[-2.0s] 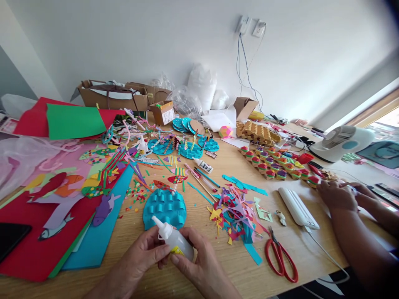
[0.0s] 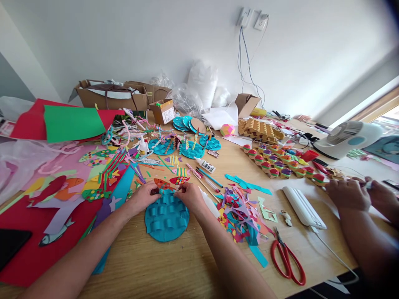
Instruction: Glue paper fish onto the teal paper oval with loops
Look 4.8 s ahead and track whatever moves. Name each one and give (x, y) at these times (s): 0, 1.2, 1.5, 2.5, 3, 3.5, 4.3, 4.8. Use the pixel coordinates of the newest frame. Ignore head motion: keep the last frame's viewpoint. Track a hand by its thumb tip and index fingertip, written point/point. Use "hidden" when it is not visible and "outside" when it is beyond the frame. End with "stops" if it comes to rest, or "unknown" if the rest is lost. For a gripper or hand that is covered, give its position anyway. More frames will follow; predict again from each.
white glue bottle with yellow label: (211, 206) (211, 206) (211, 206) (211, 206) (209, 204) (208, 203) (187, 244) (185, 252)
left hand: (159, 195)/(163, 194) (157, 195)/(159, 195) (157, 195)/(159, 195) (162, 194)/(163, 193) (161, 194)/(163, 194) (156, 196)/(156, 193) (184, 262)/(190, 244) (177, 249)/(184, 241)
right hand: (177, 194)/(176, 192) (180, 192)/(178, 193) (180, 192)/(178, 194) (178, 194)/(177, 192) (188, 195)/(187, 192) (207, 209)/(211, 201) (188, 252)/(191, 243) (181, 273)/(187, 243)

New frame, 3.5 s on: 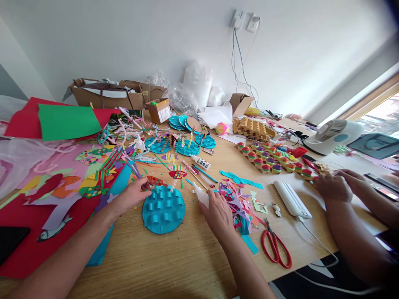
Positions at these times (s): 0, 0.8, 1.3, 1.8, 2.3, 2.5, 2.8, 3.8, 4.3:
white glue bottle with yellow label: (203, 197) (182, 232) (180, 239) (193, 212) (178, 201) (172, 202) (160, 200) stops
left hand: (152, 192)/(152, 189) (179, 247)/(185, 232) (173, 237)/(179, 231) (175, 274)/(178, 285) (136, 232)/(146, 229) (136, 233)/(147, 227) (137, 231)/(148, 223) stops
right hand: (202, 203)/(206, 196) (183, 240)/(186, 231) (176, 259)/(181, 231) (187, 220)/(192, 204) (172, 206)/(177, 197) (165, 209)/(170, 199) (152, 207)/(159, 197) (146, 210)/(155, 202) (149, 209)/(159, 204)

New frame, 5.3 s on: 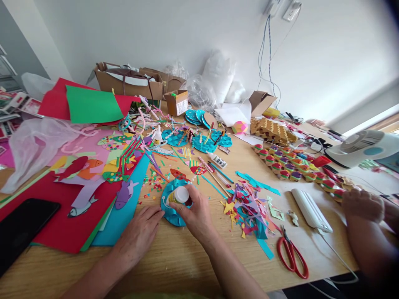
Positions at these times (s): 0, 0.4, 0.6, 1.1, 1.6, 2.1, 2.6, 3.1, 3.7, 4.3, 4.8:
left hand: (156, 219)/(166, 213) (156, 220)/(167, 213) (156, 220)/(167, 215) (166, 233)/(175, 232) (166, 233)/(180, 230) (166, 237)/(177, 232) (167, 234)/(177, 231) (166, 234)/(176, 231) (168, 234)/(177, 231) (166, 235)/(176, 231) (164, 236)/(176, 231)
right hand: (171, 201)/(178, 199) (169, 201)/(178, 202) (169, 200)/(179, 204) (166, 203)/(178, 206) (169, 207)/(170, 197) (171, 202)/(176, 197) (168, 203)/(178, 203) (167, 203)/(178, 205) (167, 202)/(178, 205) (168, 202)/(176, 199) (167, 203)/(176, 201)

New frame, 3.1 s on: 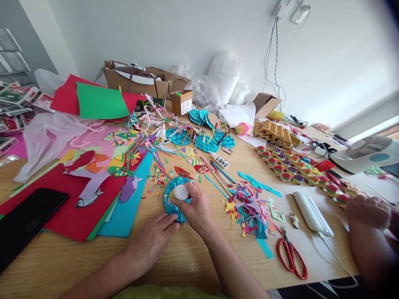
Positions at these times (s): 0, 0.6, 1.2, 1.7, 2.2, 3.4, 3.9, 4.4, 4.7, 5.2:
right hand: (170, 198)/(182, 201) (170, 198)/(181, 201) (172, 197)/(179, 195) (170, 199)/(179, 196) (170, 198)/(183, 199) (174, 196)/(179, 192) (169, 199)/(174, 196) (169, 197)/(176, 197) stops

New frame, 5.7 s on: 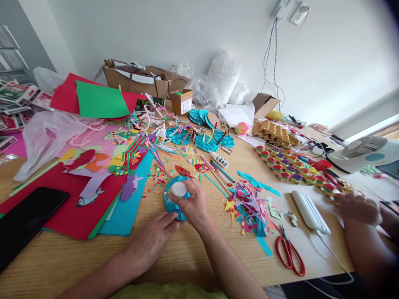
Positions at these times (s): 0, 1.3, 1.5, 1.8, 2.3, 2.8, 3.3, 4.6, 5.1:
white glue bottle with yellow label: (178, 191) (191, 189) (198, 188) (192, 189) (185, 190) (181, 191) (178, 191) (226, 191) (221, 193)
left hand: (169, 229)/(179, 226) (167, 230)/(179, 226) (166, 231)/(178, 226) (166, 231)/(179, 227) (167, 230)/(178, 226) (169, 229)/(179, 226) (170, 229)/(178, 226) (168, 229)/(179, 226) (175, 234)/(189, 232)
right hand: (168, 194)/(177, 197) (181, 192)/(187, 192) (187, 191)/(192, 191) (180, 192)/(187, 194) (173, 195)/(182, 195) (170, 196)/(177, 196) (169, 195)/(176, 196) (227, 189)/(226, 187) (211, 194)/(216, 195)

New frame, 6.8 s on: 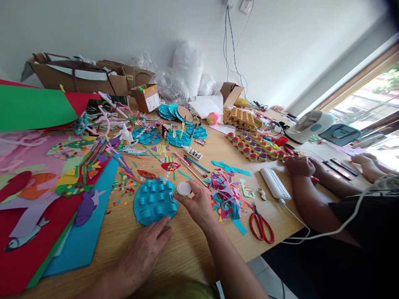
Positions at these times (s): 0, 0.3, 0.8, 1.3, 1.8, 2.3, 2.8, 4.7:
white glue bottle with yellow label: (183, 190) (184, 189) (185, 190) (186, 189) (186, 191) (187, 190) (203, 189) (194, 184)
left hand: (160, 234)/(172, 230) (158, 235)/(172, 230) (159, 234)/(172, 230) (158, 236)/(172, 230) (158, 236)/(172, 230) (158, 235)/(172, 231) (156, 238)/(172, 232) (105, 181)/(119, 175)
right hand: (175, 192)/(182, 197) (177, 192)/(183, 196) (177, 191)/(183, 196) (177, 192)/(184, 195) (176, 193)/(183, 195) (179, 193)/(185, 195) (205, 186)/(206, 184) (197, 188)/(198, 189)

